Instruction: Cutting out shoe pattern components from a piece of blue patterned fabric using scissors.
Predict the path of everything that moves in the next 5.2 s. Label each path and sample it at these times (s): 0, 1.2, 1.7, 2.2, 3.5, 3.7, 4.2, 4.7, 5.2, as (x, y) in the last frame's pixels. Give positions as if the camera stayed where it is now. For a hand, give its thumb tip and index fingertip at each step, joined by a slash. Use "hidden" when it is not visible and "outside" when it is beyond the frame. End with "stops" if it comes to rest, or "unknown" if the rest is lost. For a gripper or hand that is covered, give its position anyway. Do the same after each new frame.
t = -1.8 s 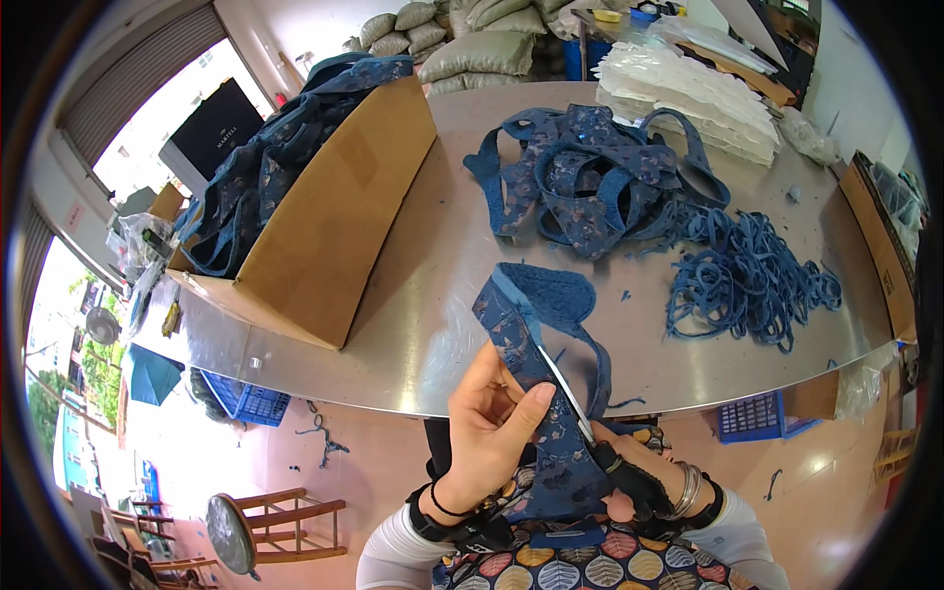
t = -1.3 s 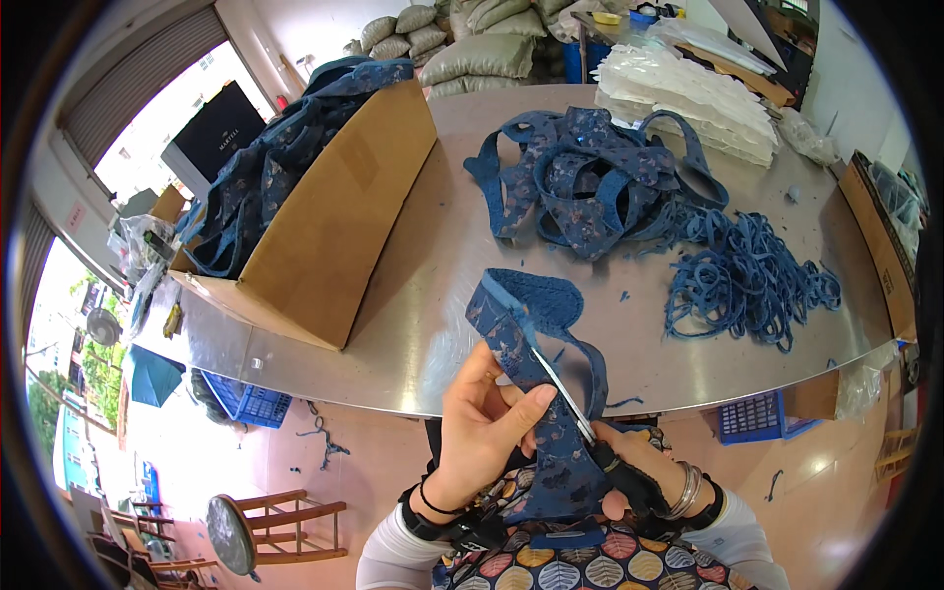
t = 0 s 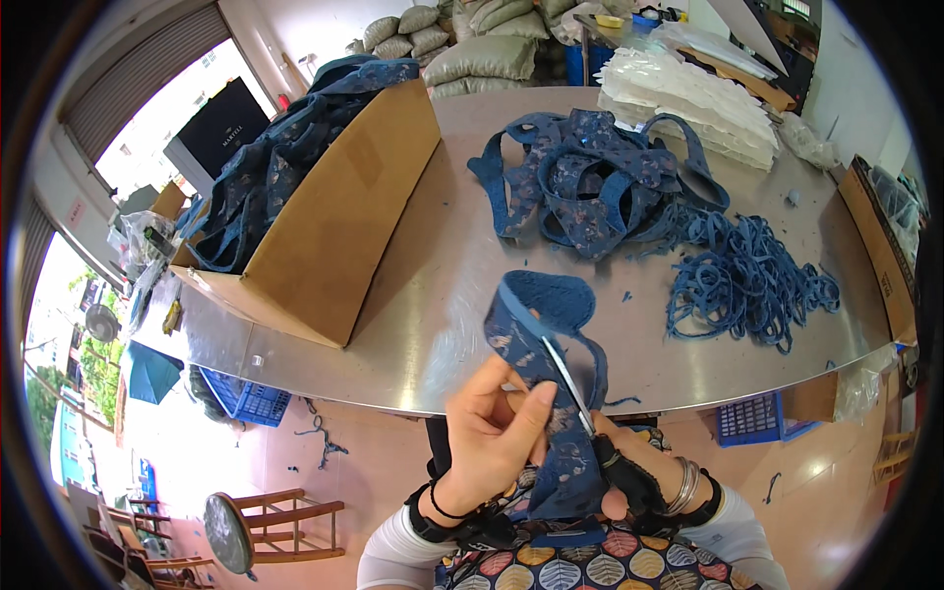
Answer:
blue floral fabric shoe piece: (552, 376) (536, 390) (534, 387) (541, 388) (534, 381) (535, 381) stops
left hand: (547, 385)/(540, 340) (526, 375)/(514, 328) (524, 370)/(508, 312) (537, 381)/(524, 316) (525, 366)/(509, 313) (526, 365)/(509, 310) (528, 368)/(506, 310) (537, 379)/(515, 313) (526, 363)/(523, 319)
right hand: (575, 508)/(572, 438) (587, 492)/(558, 461) (572, 497)/(564, 458) (582, 490)/(559, 453) (594, 425)/(572, 462) (579, 463)/(574, 458) (595, 487)/(567, 462) (582, 509)/(586, 457) (593, 507)/(586, 452)

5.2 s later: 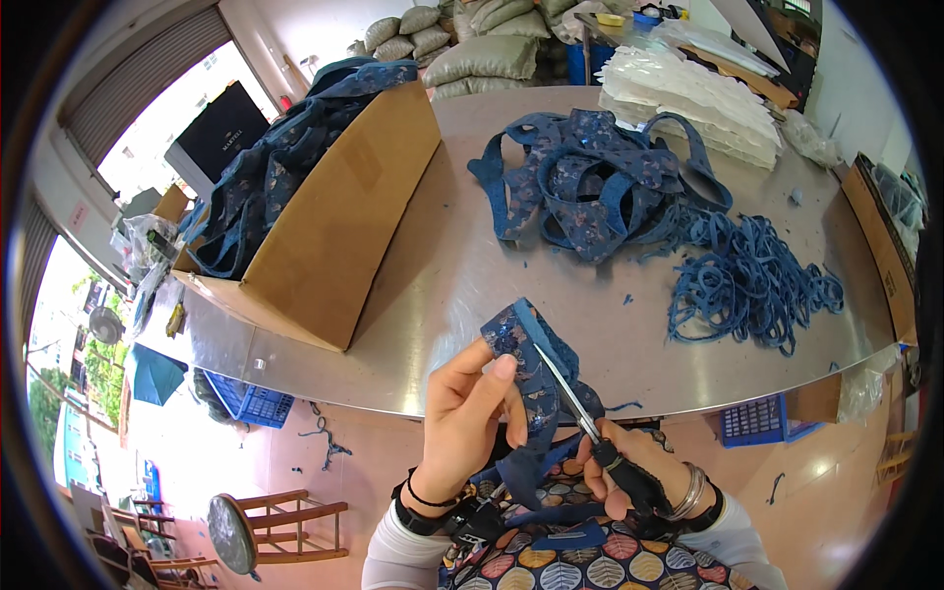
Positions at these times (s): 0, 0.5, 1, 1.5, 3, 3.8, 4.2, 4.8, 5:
blue floral fabric shoe piece: (540, 389) (548, 390) (547, 165) (508, 318) (487, 336) stops
black-handled scissors: (597, 444) (596, 445) (634, 286) (591, 434) (578, 439) (577, 443) (581, 443) stops
left hand: (525, 369)/(522, 325) (537, 377)/(535, 333) (547, 139)/(517, 121) (546, 382)/(526, 315) (513, 375)/(493, 317) (497, 366)/(503, 348) (499, 365)/(506, 345) (529, 382)/(528, 356) (531, 382)/(528, 356)
right hand: (592, 512)/(586, 456) (586, 490)/(576, 463) (682, 395)/(581, 342) (596, 488)/(575, 452) (592, 496)/(564, 455) (574, 503)/(570, 458) (573, 494)/(573, 458) (602, 477)/(570, 456) (588, 485)/(568, 459)

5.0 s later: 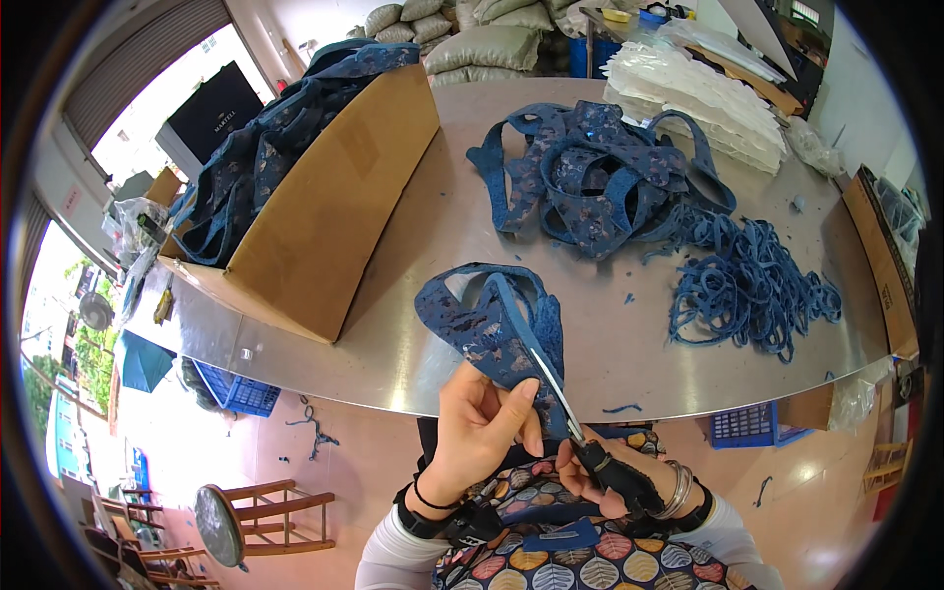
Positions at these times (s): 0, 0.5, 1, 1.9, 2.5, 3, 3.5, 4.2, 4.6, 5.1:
blue floral fabric shoe piece: (490, 336) (488, 338) (492, 347) (495, 343) (490, 351) (491, 356) (498, 362) stops
left hand: (531, 385)/(529, 356) (508, 369)/(521, 350) (509, 372)/(535, 378) (504, 362)/(516, 332) (516, 375)/(511, 326) (526, 386)/(527, 333) (541, 399)/(543, 349) (536, 392)/(525, 348) (534, 392)/(522, 345) (536, 395)/(526, 336)
right hand: (588, 493)/(564, 462) (574, 477)/(572, 463) (572, 498)/(566, 462) (585, 465)/(566, 473) (582, 501)/(570, 476) (575, 501)/(570, 462) (592, 481)/(576, 462) (583, 488)/(564, 464) (581, 503)/(587, 470) (581, 496)/(579, 468)

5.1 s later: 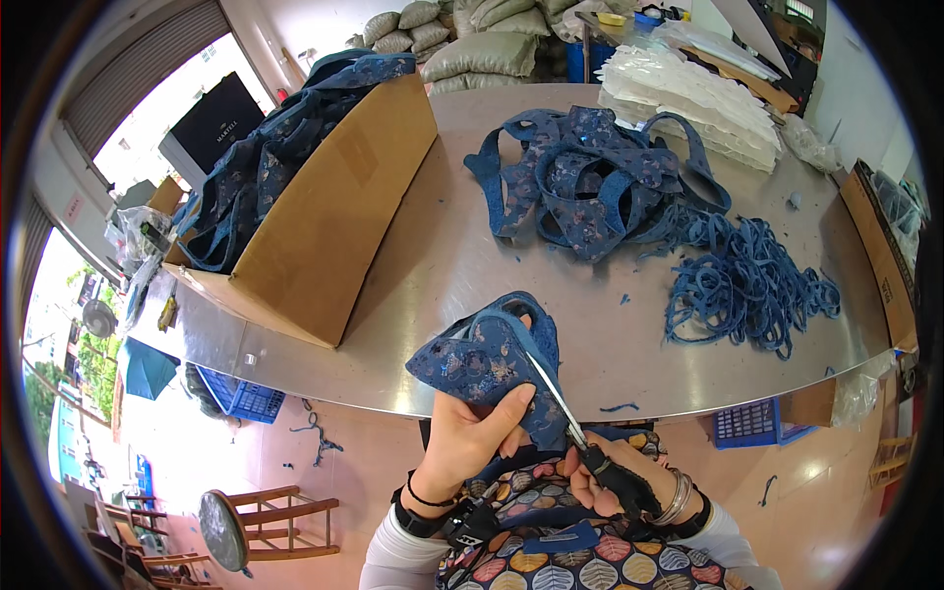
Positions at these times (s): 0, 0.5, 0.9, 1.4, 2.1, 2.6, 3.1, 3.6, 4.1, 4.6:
left hand: (530, 393)/(520, 336) (540, 396)/(539, 374) (502, 365)/(503, 339) (538, 382)/(513, 328) (539, 380)/(514, 328) (528, 380)/(508, 332) (535, 389)/(526, 345) (526, 388)/(524, 341) (513, 389)/(519, 382) (521, 395)/(522, 405)
right hand: (578, 494)/(577, 466) (584, 457)/(570, 461) (570, 507)/(568, 463) (604, 509)/(553, 455) (593, 504)/(568, 458) (578, 504)/(569, 452) (587, 448)/(565, 452) (591, 454)/(578, 456) (603, 430)/(589, 466) (602, 487)/(577, 457)

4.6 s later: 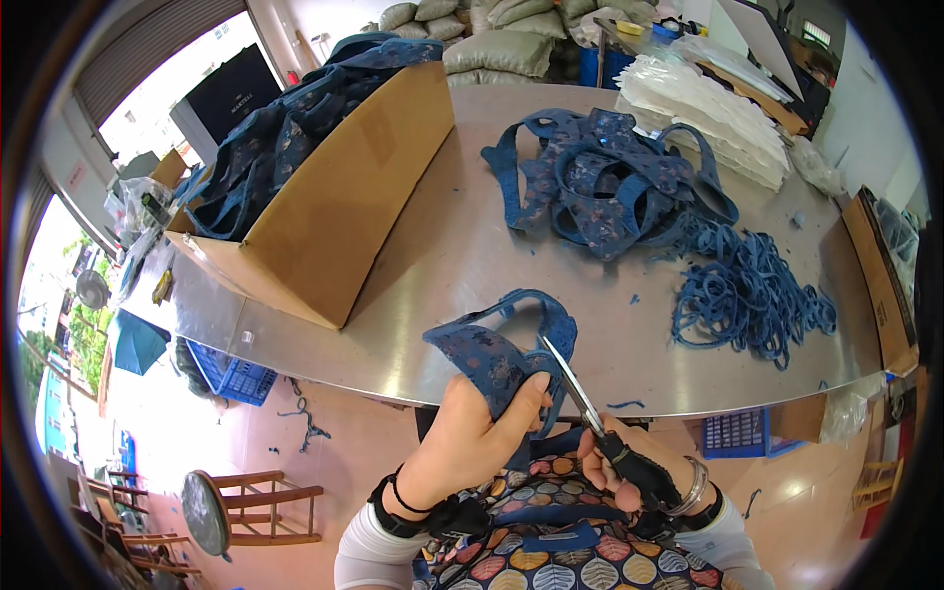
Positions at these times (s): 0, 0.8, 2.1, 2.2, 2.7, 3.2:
blue floral fabric shoe piece: (499, 363) (500, 359) (511, 336) stops
left hand: (539, 383)/(538, 394) (540, 380)/(534, 387) (527, 394)/(524, 394) (526, 396)/(523, 397) (524, 375)/(526, 373) (515, 376)/(520, 351)
right hand: (616, 478)/(585, 451) (610, 419)/(590, 457) (617, 461)/(616, 461) (617, 460)/(618, 461) (617, 482)/(619, 459) (621, 429)/(608, 473)

